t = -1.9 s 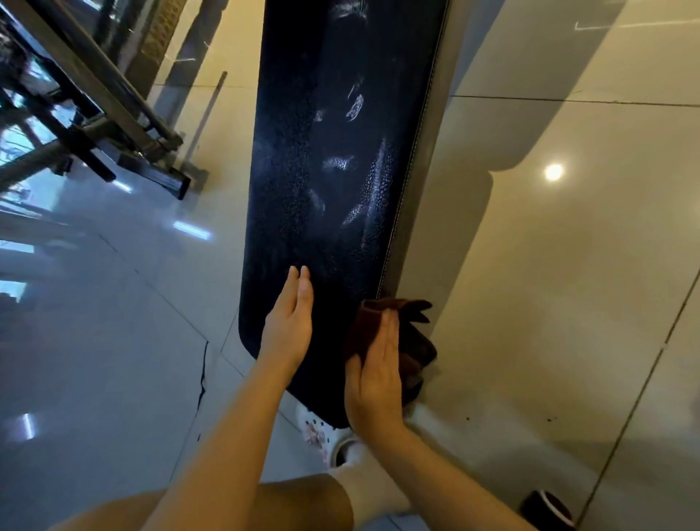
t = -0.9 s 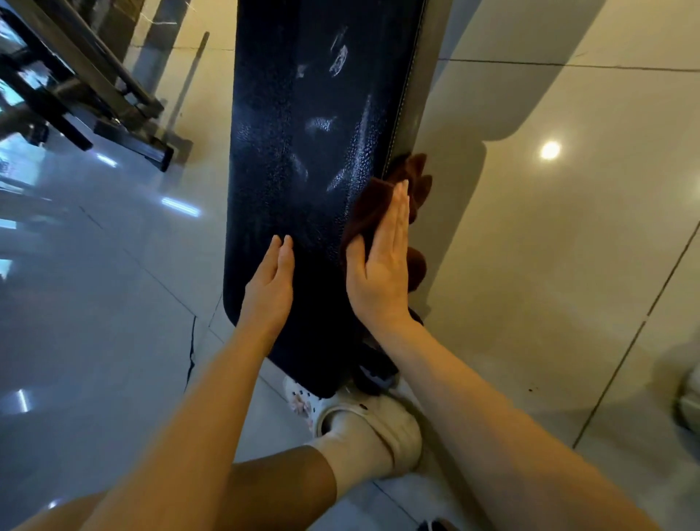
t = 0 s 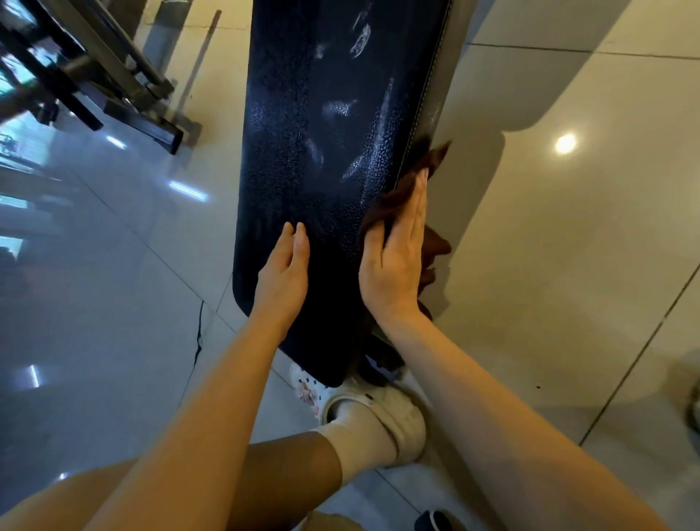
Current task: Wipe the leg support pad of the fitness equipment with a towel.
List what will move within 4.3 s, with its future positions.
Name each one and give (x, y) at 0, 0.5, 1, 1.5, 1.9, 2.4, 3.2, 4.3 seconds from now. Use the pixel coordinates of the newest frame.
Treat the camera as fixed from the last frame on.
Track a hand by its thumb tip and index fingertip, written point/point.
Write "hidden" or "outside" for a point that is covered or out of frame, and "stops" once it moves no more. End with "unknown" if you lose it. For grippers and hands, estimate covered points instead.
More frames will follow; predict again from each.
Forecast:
dark brown towel: (407, 217) (391, 292) (442, 134) (480, 139) (494, 213) outside (564, 229) (467, 261)
left hand: (299, 226)/(287, 216) (301, 227)/(288, 215) (318, 243)/(298, 219) (485, 238)/(463, 209) (398, 267)/(398, 258) (600, 247)/(426, 176) (447, 271)/(363, 213) (328, 292)/(293, 269)
right hand: (379, 216)/(419, 180) (362, 288)/(400, 253) (435, 133)/(451, 104) (526, 75)/outside outside unknown

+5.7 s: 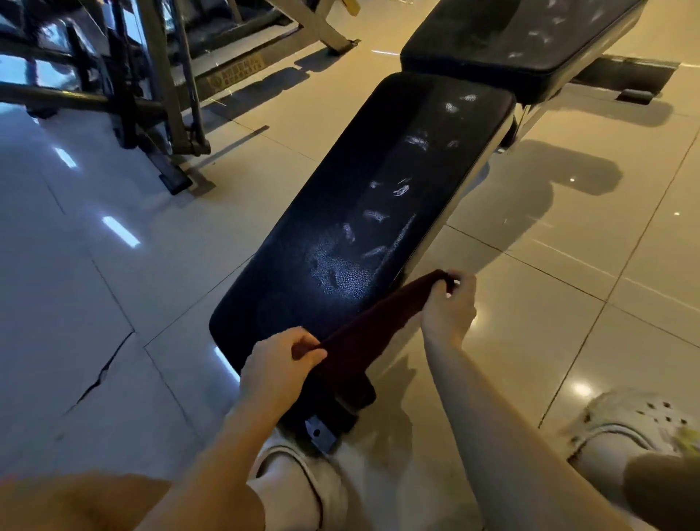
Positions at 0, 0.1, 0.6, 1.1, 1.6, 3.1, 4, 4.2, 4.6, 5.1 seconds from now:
dark brown towel: (370, 331) (360, 320) (412, 247) (423, 240) (457, 200) (455, 204) (457, 203) (484, 163) (453, 210) (480, 176)
left hand: (326, 347)/(322, 346) (317, 342)/(315, 339) (338, 289)/(325, 275) (322, 280)/(302, 272) (326, 280)/(299, 272) (344, 268)/(307, 266) stops
right hand: (443, 279)/(443, 269) (417, 270)/(423, 258) (446, 203)/(467, 193) (430, 210)/(461, 203) (453, 172)/(480, 165) (451, 192)/(467, 189) (455, 175)/(478, 172) (497, 131)/(506, 132) (444, 186)/(469, 186) (470, 155)/(486, 158)

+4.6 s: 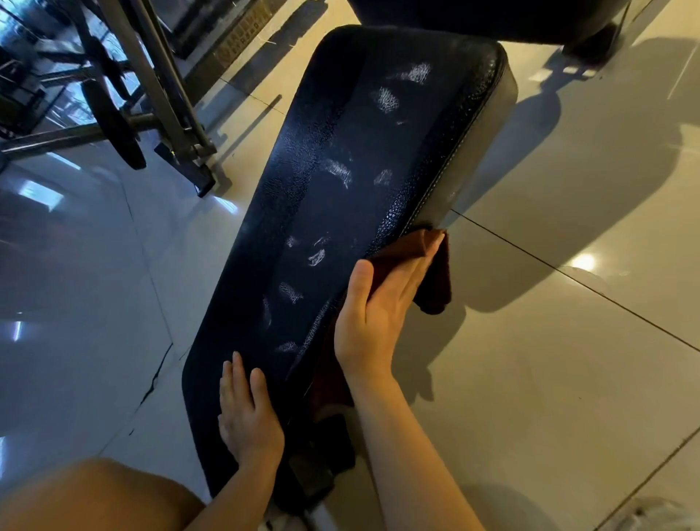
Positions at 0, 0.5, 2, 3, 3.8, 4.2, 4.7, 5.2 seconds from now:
dark brown towel: (388, 296) (451, 218) outside (225, 384) (235, 415) (244, 440) (212, 458) (264, 403)
left hand: (250, 373)/(230, 349) (251, 373)/(231, 350) outside (172, 436)/(166, 424) (197, 428)/(198, 405) (213, 456)/(213, 426) (165, 431)/(168, 421) (236, 330)/(235, 306)
right hand: (365, 261)/(430, 239) (419, 191)/(473, 173) outside/(167, 524) (205, 365)/(230, 328) (214, 412)/(254, 364) (227, 448)/(258, 401) (247, 446)/(247, 423) (313, 405)/(332, 372)

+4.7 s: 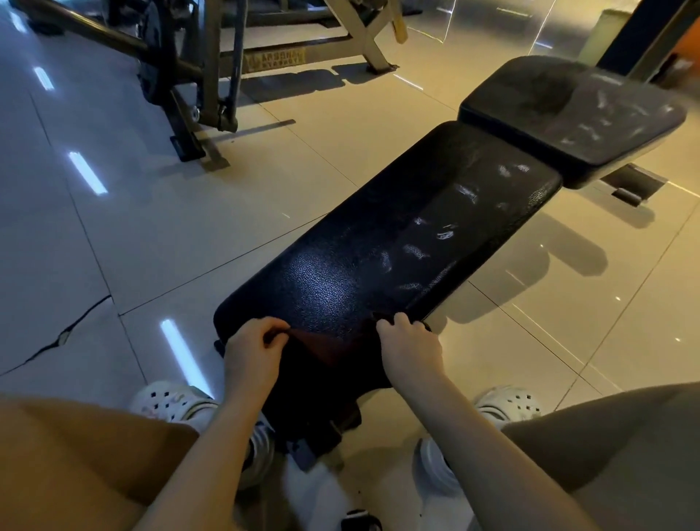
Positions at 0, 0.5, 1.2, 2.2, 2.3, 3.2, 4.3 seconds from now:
dark brown towel: (341, 356) (390, 320) (428, 268) (448, 246) (450, 241) (458, 238) (400, 297)
left hand: (281, 333)/(288, 324) (365, 266)/(366, 249) (308, 298)/(296, 283) stops
right hand: (391, 342)/(383, 330) (453, 315)/(471, 296) (401, 251)/(430, 221) (426, 224)/(448, 193) (425, 220)/(447, 191) (434, 224)/(463, 203) (370, 291)/(387, 265)

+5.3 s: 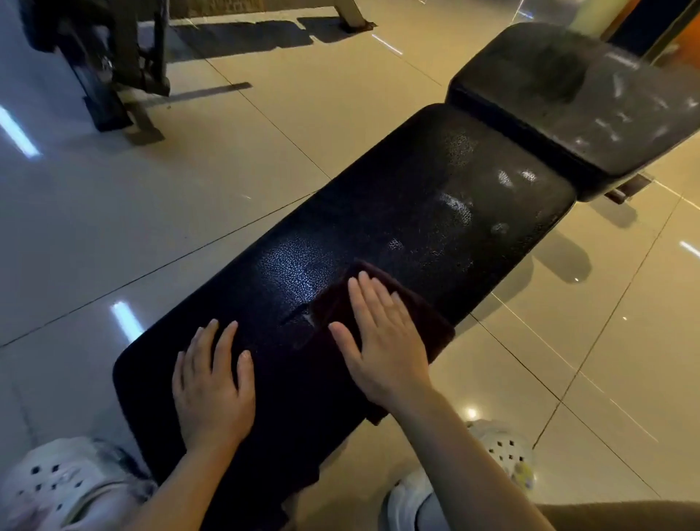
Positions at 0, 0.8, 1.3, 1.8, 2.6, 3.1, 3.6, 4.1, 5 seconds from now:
dark brown towel: (374, 334) (420, 282) (430, 276) (431, 264) (463, 244) (387, 332) (459, 254) (501, 228) (521, 185)
left hand: (244, 353)/(229, 326) (373, 293)/(363, 243) (367, 292)/(358, 249) (274, 338)/(261, 304) (274, 340)/(261, 305) (275, 341)/(261, 307) (273, 341)/(259, 309) (346, 320)/(328, 292) (345, 319)/(325, 292)
right hand: (334, 319)/(354, 269) (386, 264)/(412, 219) (412, 234)/(443, 194) (375, 262)/(406, 217) (420, 237)/(431, 206) (351, 335)/(359, 297) (411, 255)/(422, 216) (471, 203)/(497, 173) (483, 169)/(513, 141)

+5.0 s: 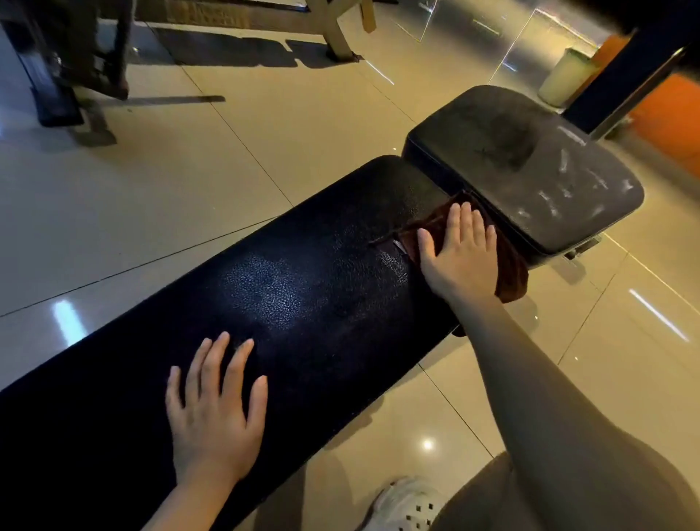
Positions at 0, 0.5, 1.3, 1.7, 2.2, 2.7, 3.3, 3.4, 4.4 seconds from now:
dark brown towel: (462, 250) (412, 305) (381, 334) (463, 263) (443, 283) (438, 300) (431, 269) (399, 305) (439, 277)
right hand: (425, 230)/(458, 204) (369, 297)/(396, 260) (330, 328)/(353, 278) (439, 250)/(470, 225) (417, 268)/(453, 233) (410, 298)/(447, 264) (368, 260)/(397, 217) (337, 308)/(356, 252) (413, 260)/(428, 218)

